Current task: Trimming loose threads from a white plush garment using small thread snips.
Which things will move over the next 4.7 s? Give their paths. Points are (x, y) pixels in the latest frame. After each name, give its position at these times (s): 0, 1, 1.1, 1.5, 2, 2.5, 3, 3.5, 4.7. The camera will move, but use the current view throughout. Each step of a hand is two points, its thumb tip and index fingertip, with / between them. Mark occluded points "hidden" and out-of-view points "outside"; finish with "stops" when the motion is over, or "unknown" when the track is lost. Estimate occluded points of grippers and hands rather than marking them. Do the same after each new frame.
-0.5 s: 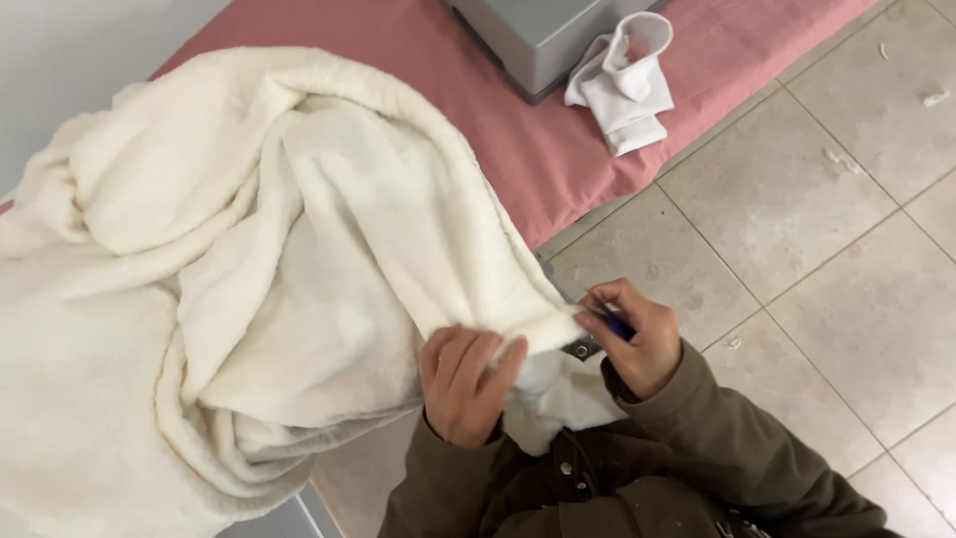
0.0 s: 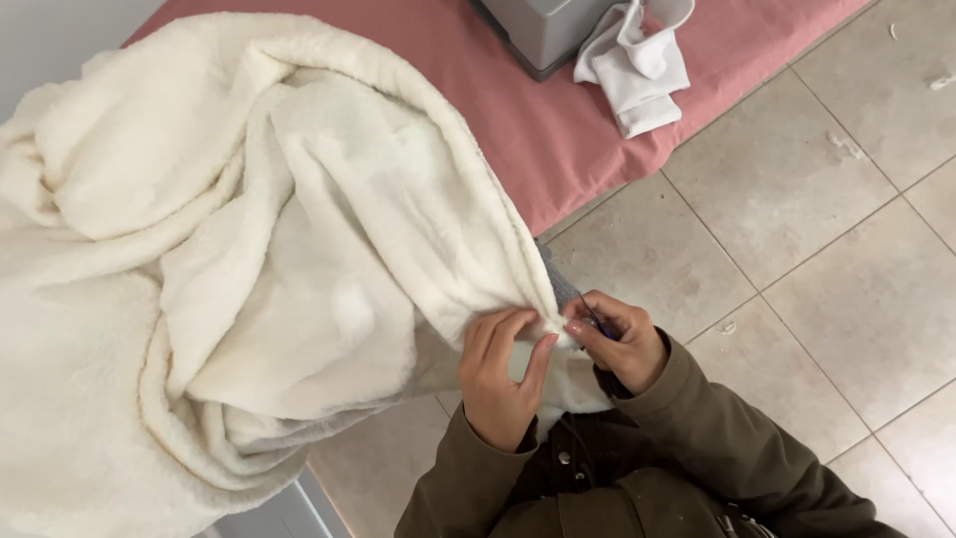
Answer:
blue-handled thread snips: (600, 321) (600, 364) (592, 361) (582, 352) (580, 357) (585, 353) (604, 331) (613, 317) (615, 317)
left hand: (541, 335)/(534, 315) (548, 338)/(540, 333) (549, 339)/(542, 333) (550, 346)/(549, 334) (546, 342)/(541, 335) (550, 348)/(547, 340) (546, 342)/(542, 334) (544, 337)/(540, 331) (554, 328)/(552, 329)
right hand: (572, 330)/(566, 325) (596, 373)/(584, 354) (583, 372)/(574, 358) (581, 358)/(566, 366) (585, 366)/(575, 383) (589, 354)/(582, 379) (574, 351)/(584, 312) (584, 316)/(579, 309) (584, 317)/(579, 306)

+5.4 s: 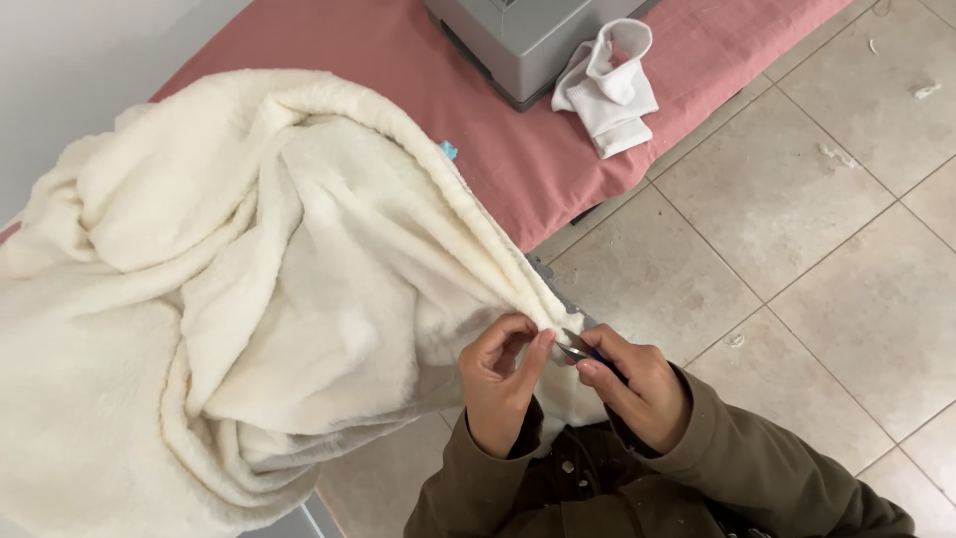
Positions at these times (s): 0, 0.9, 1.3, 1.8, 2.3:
blue-handled thread snips: (589, 353) (587, 349) (608, 353) (609, 301) (623, 296)
left hand: (548, 336)/(548, 332) (551, 337)/(551, 334) (551, 339)/(548, 338) (542, 335)/(539, 331) (511, 307)/(501, 274)
right hand: (584, 363)/(576, 353) (594, 356)/(582, 370) (605, 362)/(597, 357) (585, 304)/(584, 305) (597, 297)/(599, 300)

